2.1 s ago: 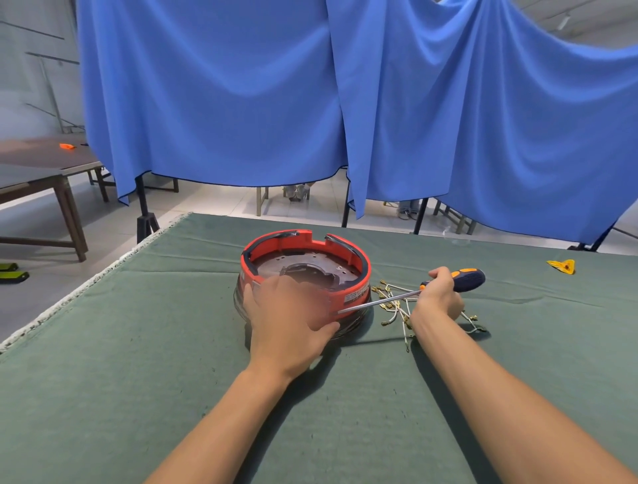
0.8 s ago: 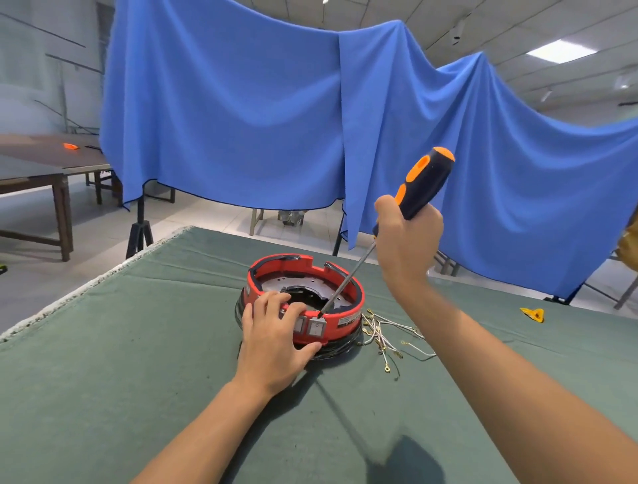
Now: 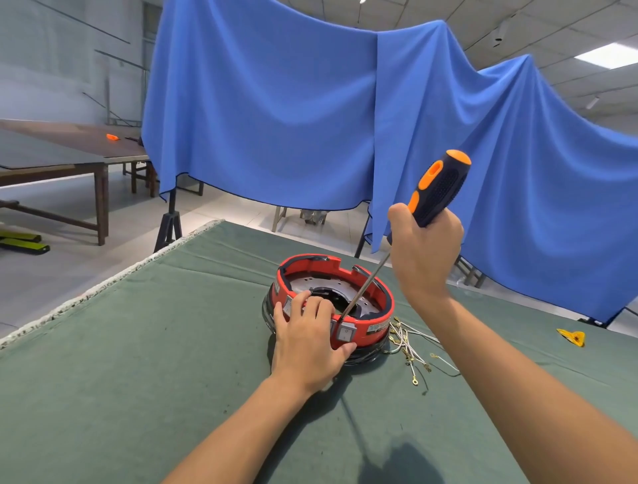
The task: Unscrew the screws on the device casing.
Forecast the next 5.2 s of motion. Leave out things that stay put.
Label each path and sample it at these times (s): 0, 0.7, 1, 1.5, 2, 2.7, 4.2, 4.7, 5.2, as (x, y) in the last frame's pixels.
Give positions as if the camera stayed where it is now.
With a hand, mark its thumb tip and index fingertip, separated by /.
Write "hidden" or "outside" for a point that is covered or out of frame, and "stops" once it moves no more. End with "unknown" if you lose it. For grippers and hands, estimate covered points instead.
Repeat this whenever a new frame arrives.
black and orange screwdriver: (396, 239) (369, 228) (345, 280) (365, 230) (388, 231) (397, 232) (328, 234) (328, 232) (415, 234)
right hand: (398, 211)/(413, 232) (370, 194)/(383, 212) (326, 242)/(337, 254) (362, 201)/(385, 211) (380, 207)/(405, 222) (396, 199)/(408, 216) (311, 206)/(333, 213) (308, 202)/(329, 211) (412, 208)/(434, 223)

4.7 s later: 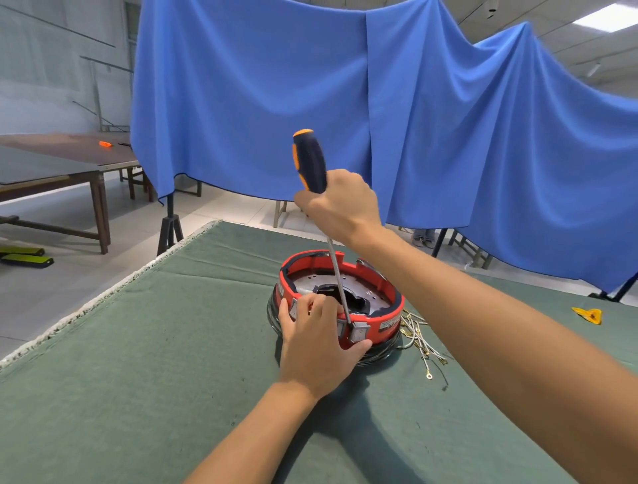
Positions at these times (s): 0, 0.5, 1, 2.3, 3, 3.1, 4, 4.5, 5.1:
black and orange screwdriver: (326, 226) (420, 221) (428, 230) (467, 275) (469, 334) (468, 336) (437, 321) (451, 334) (411, 315)
left hand: (371, 341)/(340, 319) (369, 337)/(341, 317) (355, 311)/(344, 319) (343, 314)/(340, 319) stops
right hand: (303, 195)/(326, 204) (415, 193)/(440, 208) (422, 203)/(443, 220) (480, 246)/(477, 253) (492, 314)/(488, 323) (492, 317)/(486, 327) (446, 305)/(443, 310) (468, 316)/(462, 324) (419, 293)/(418, 300)

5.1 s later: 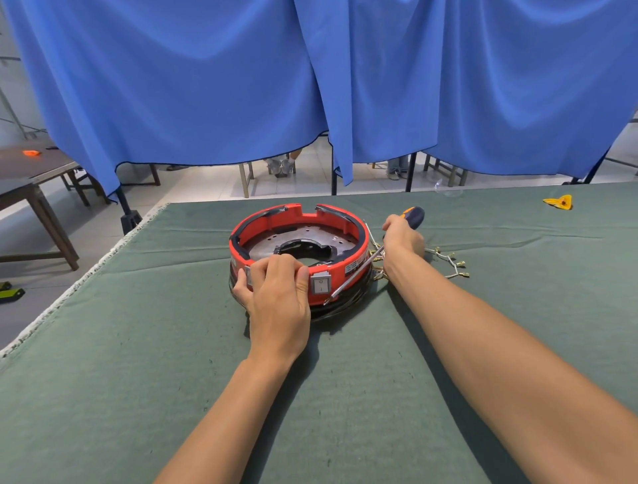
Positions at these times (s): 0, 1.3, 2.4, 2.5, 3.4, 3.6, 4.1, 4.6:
black and orange screwdriver: (382, 250) (398, 252) (403, 199) (395, 193) (414, 257) (417, 250) (412, 216) (384, 187)
round red and black device casing: (300, 257) (301, 256) (297, 263) (297, 262) (296, 257) (289, 259) (283, 260) (276, 259)
small grey square switch: (320, 283) (320, 283) (320, 283) (320, 283) (320, 283) (321, 275) (316, 273) (300, 244)
left hand: (300, 266)/(303, 277) (300, 265)/(303, 277) (302, 266)/(303, 275) (303, 266)/(306, 274) (302, 264)/(310, 270) (330, 275)/(319, 257) (324, 282)/(314, 258) (315, 249)/(288, 235)
right hand: (385, 225)/(386, 233) (404, 227)/(406, 239) (408, 160)/(405, 178) (393, 155)/(394, 178) (425, 235)/(418, 246) (430, 228)/(422, 241) (419, 181)/(417, 198) (319, 155)/(328, 163)

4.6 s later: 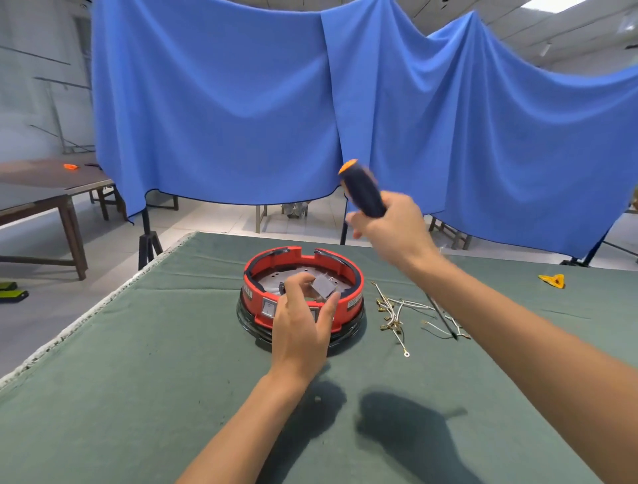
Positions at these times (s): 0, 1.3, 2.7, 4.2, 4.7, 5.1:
black and orange screwdriver: (399, 250) (389, 261) (368, 225) (374, 233) (330, 210) (307, 215)
small grey square switch: (324, 286) (407, 300) stops
left hand: (336, 292)/(315, 278) (333, 310)/(324, 296) (331, 318)/(320, 296) (331, 318)/(320, 297) (336, 323)/(318, 301) (340, 318)/(320, 298)
right hand: (350, 218)/(356, 225) (378, 217)/(398, 250) (366, 189)/(370, 220) (374, 197)/(381, 234) (317, 171)/(331, 197) (284, 178)/(300, 192)

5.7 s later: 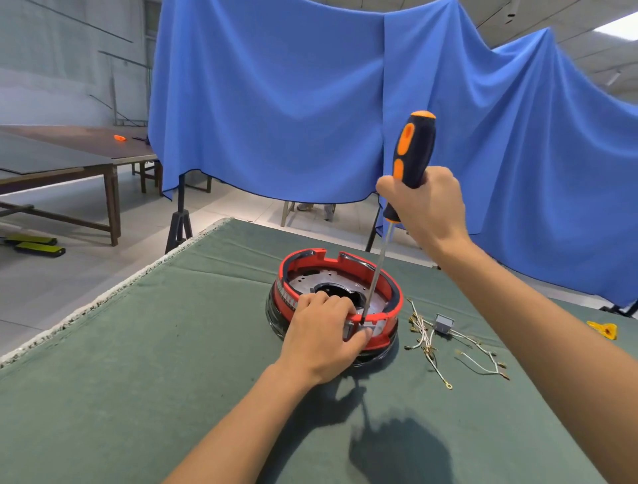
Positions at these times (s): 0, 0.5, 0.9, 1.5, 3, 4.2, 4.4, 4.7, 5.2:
black and orange screwdriver: (392, 217) (441, 238) (447, 241) (457, 248) (468, 324) (452, 328) (459, 336) (457, 340) (423, 325)
left hand: (373, 324)/(356, 314) (369, 327)/(356, 316) (358, 312)/(354, 318) (351, 309)/(350, 315) (349, 314)/(348, 326) stops
right hand: (387, 186)/(402, 205) (442, 207)/(455, 232) (452, 210)/(450, 235) (465, 215)/(465, 237) (499, 304)/(485, 316) (475, 310)/(468, 321) (484, 318)/(475, 331) (482, 322)/(474, 336) (438, 303)/(432, 313)

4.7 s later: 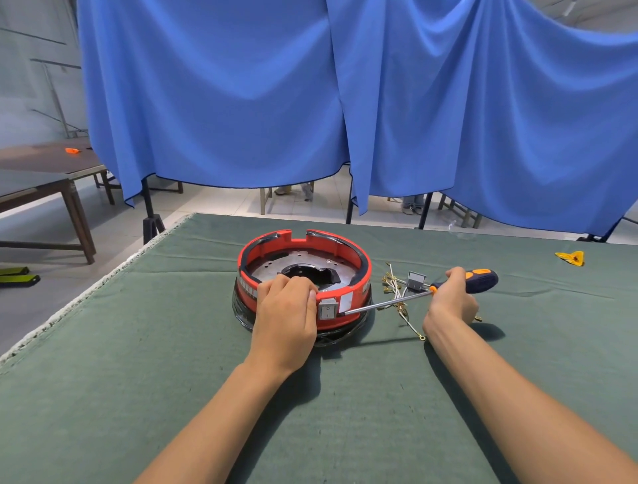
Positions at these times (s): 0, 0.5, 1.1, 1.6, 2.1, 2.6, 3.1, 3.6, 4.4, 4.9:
black and orange screwdriver: (427, 292) (393, 284) (412, 281) (429, 272) (414, 289) (425, 260) (419, 252) (417, 295) (411, 270) (357, 198)
small grey square switch: (327, 309) (327, 309) (327, 309) (327, 309) (337, 298) (341, 291) (339, 270) (362, 274) (439, 321) (439, 321)
left hand: (309, 289)/(313, 300) (313, 291)/(317, 300) (314, 288)/(314, 301) (316, 286)/(326, 276) (342, 321)/(337, 290) (343, 303)/(335, 281) (348, 283)/(340, 259) (354, 285)/(339, 258) (302, 311)/(306, 286) (311, 307)/(305, 284)
right hand: (448, 271)/(442, 286) (405, 260)/(399, 271) (425, 260)/(419, 271) (446, 248)/(440, 263) (427, 270)/(420, 283) (435, 235)/(433, 253) (399, 202)/(403, 210) (350, 257)/(367, 272) (379, 224)/(399, 248) (348, 155)/(372, 196)

